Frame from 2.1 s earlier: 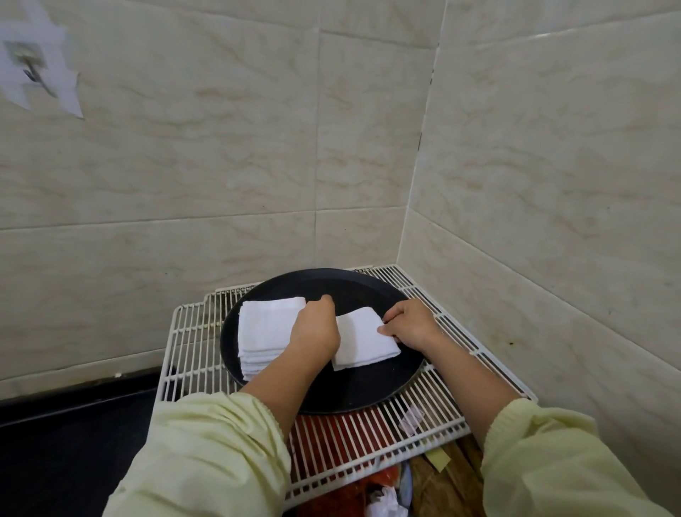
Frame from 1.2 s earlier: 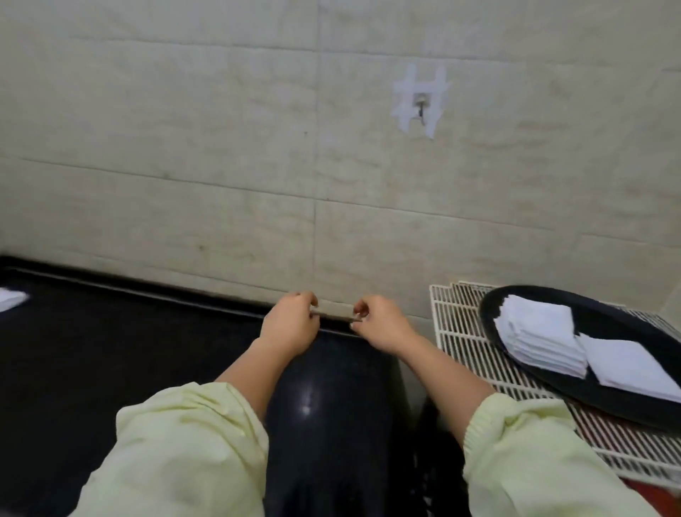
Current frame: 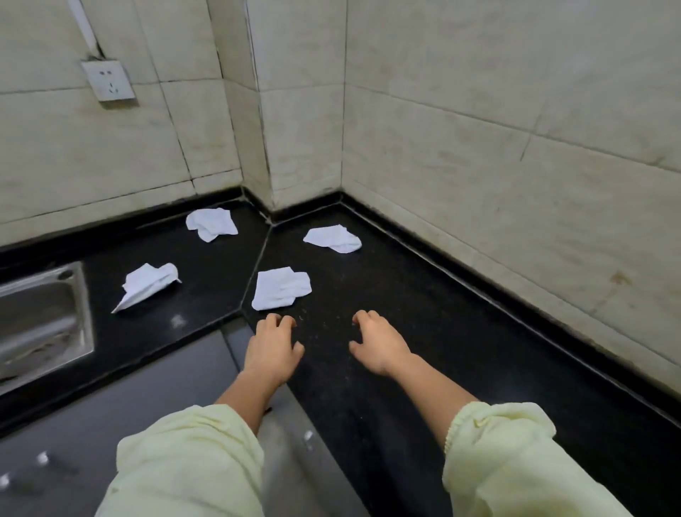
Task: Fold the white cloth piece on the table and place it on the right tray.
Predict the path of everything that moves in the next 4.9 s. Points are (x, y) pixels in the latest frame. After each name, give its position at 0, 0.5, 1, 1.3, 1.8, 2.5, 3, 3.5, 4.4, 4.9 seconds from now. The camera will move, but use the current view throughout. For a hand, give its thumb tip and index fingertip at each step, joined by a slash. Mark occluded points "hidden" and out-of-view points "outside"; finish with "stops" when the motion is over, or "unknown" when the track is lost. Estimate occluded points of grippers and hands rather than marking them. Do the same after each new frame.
white cloth: (280, 288) (280, 288) (278, 283) (286, 274) (301, 278) (340, 237) (321, 302) (327, 315) stops
left hand: (298, 340)/(292, 321) (245, 310)/(251, 292) (262, 293)/(267, 291) (275, 263)/(274, 270) (311, 251)/(305, 255) (310, 215)/(311, 215) (289, 295)/(287, 296) (299, 293)/(295, 294) (302, 305)/(294, 296) (296, 314)/(291, 303)
right hand: (349, 340)/(354, 319) (296, 307)/(301, 298) (280, 304)/(283, 296) (289, 273)/(289, 274) (303, 269)/(312, 268) (381, 228)/(369, 223) (355, 314)/(355, 320) (363, 313)/(365, 317) (359, 320)/(362, 325) (359, 330)/(370, 333)

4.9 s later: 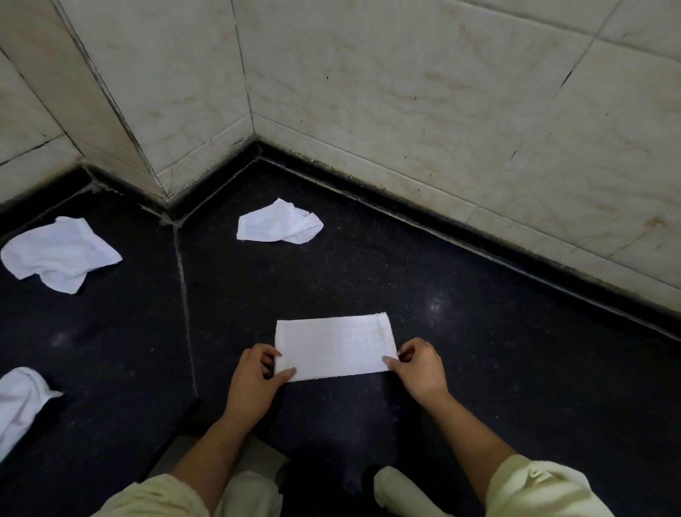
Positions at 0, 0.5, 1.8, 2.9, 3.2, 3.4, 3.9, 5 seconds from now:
white cloth: (334, 346) (332, 347) (299, 345) (305, 348) (305, 349) (308, 353) (341, 346) outside
left hand: (293, 370)/(280, 356) (294, 370)/(280, 357) (279, 363)/(273, 351) (256, 347)/(261, 353) (283, 351)/(276, 359) (287, 360)/(285, 366) (327, 348)/(333, 356) outside
right hand: (385, 358)/(399, 356) (380, 345)/(389, 350) (294, 344)/(298, 340) (344, 330)/(339, 334) (326, 350)/(331, 350) (324, 349)/(324, 348) (354, 344)/(336, 339) outside

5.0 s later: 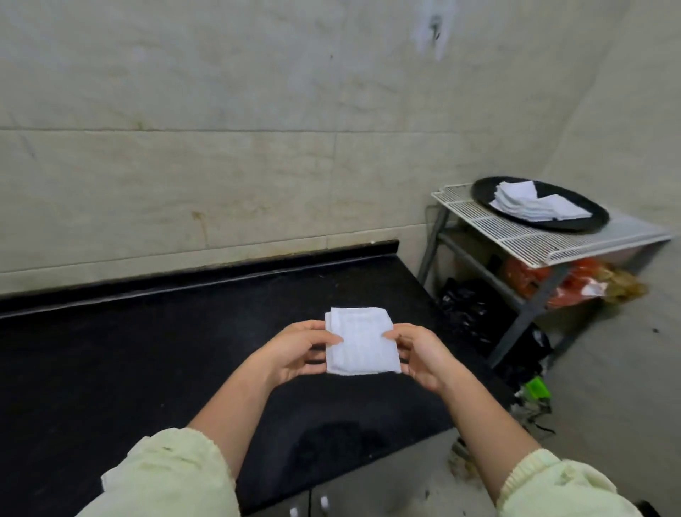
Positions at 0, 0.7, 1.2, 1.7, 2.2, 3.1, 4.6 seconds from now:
white cloth: (362, 341) (542, 213) (596, 181) (589, 190) (581, 196) (600, 190) hidden
left hand: (341, 340)/(343, 329) (523, 207)/(520, 204) (577, 180)/(572, 178) (570, 192)/(566, 195) (559, 200)/(551, 203) (514, 180)/(509, 174) outside
right hand: (386, 338)/(380, 332) (558, 218)/(553, 214) (601, 185)/(598, 183) (583, 194)/(584, 192) (574, 200)/(573, 200) (538, 176)/(535, 174) outside

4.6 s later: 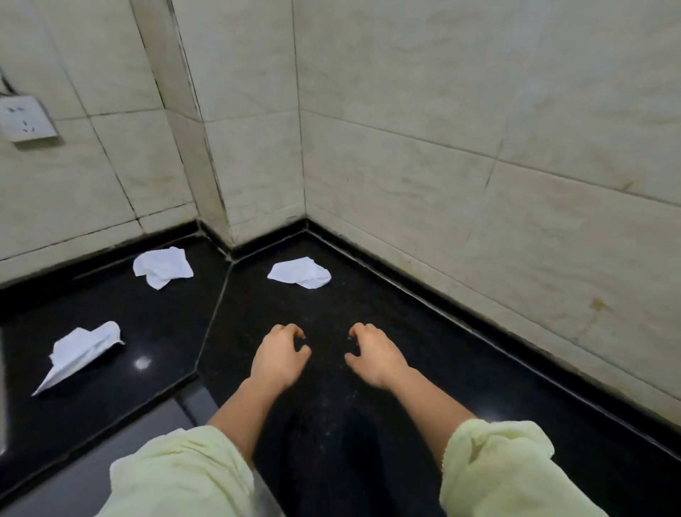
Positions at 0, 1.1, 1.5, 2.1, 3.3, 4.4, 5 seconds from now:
white cloth: (299, 273) (288, 252) (288, 247) (301, 269) (310, 372) (320, 363) (315, 363)
left hand: (305, 343)/(301, 333) (291, 283)/(293, 272) (290, 272)/(289, 275) (295, 260)/(292, 264) (274, 389)/(281, 389) (295, 346)/(291, 351) (291, 376)/(282, 369)
right hand: (345, 350)/(350, 332) (308, 278)/(311, 271) (306, 269)/(310, 267) (337, 278)/(347, 282) (363, 418)/(361, 416) (377, 374)/(381, 386) (366, 394)/(372, 404)

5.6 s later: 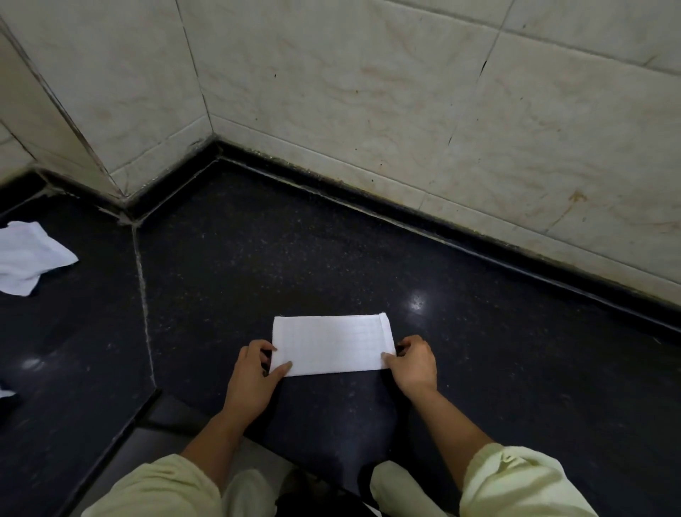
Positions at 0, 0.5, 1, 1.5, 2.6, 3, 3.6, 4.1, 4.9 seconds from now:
white cloth: (332, 344) (329, 344) (323, 343) (293, 339) (298, 343) (300, 344) (301, 344) (302, 345) (450, 397)
left hand: (289, 362)/(275, 348) (288, 360)/(275, 346) (277, 352)/(272, 345) (275, 355)/(272, 345) (278, 351)/(271, 346) (277, 356)/(271, 345) (274, 359)/(269, 349) (283, 350)/(276, 356) (424, 396)/(441, 365)
right hand: (384, 355)/(400, 343) (375, 341)/(385, 345) (371, 333)/(372, 330) (293, 332)/(300, 327) (316, 366)/(333, 355) (327, 366)/(335, 371) (339, 356)/(341, 349) (322, 347)/(324, 350) (472, 416)/(464, 391)

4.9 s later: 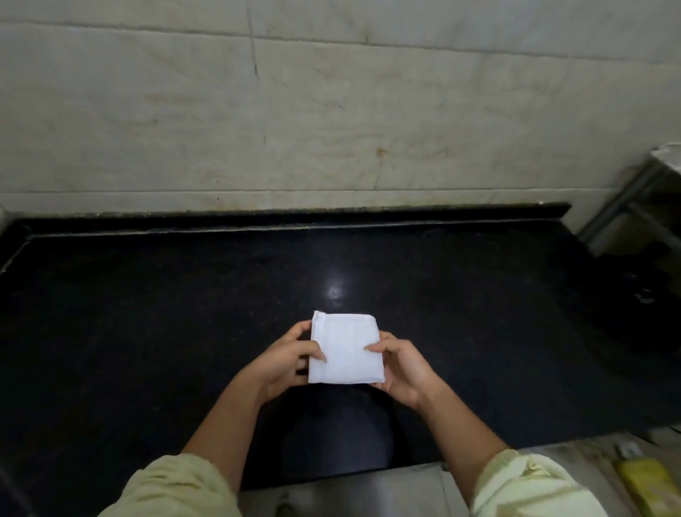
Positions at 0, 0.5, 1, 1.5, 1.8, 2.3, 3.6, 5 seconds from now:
white cloth: (346, 349) (602, 370) outside outside outside outside outside hidden
left hand: (323, 360)/(329, 327) (582, 370)/(579, 347) outside outside outside outside outside (500, 417)/(476, 412)
right hand: (366, 353)/(357, 338) (632, 380)/(614, 358) outside outside outside outside outside (528, 384)/(494, 350)

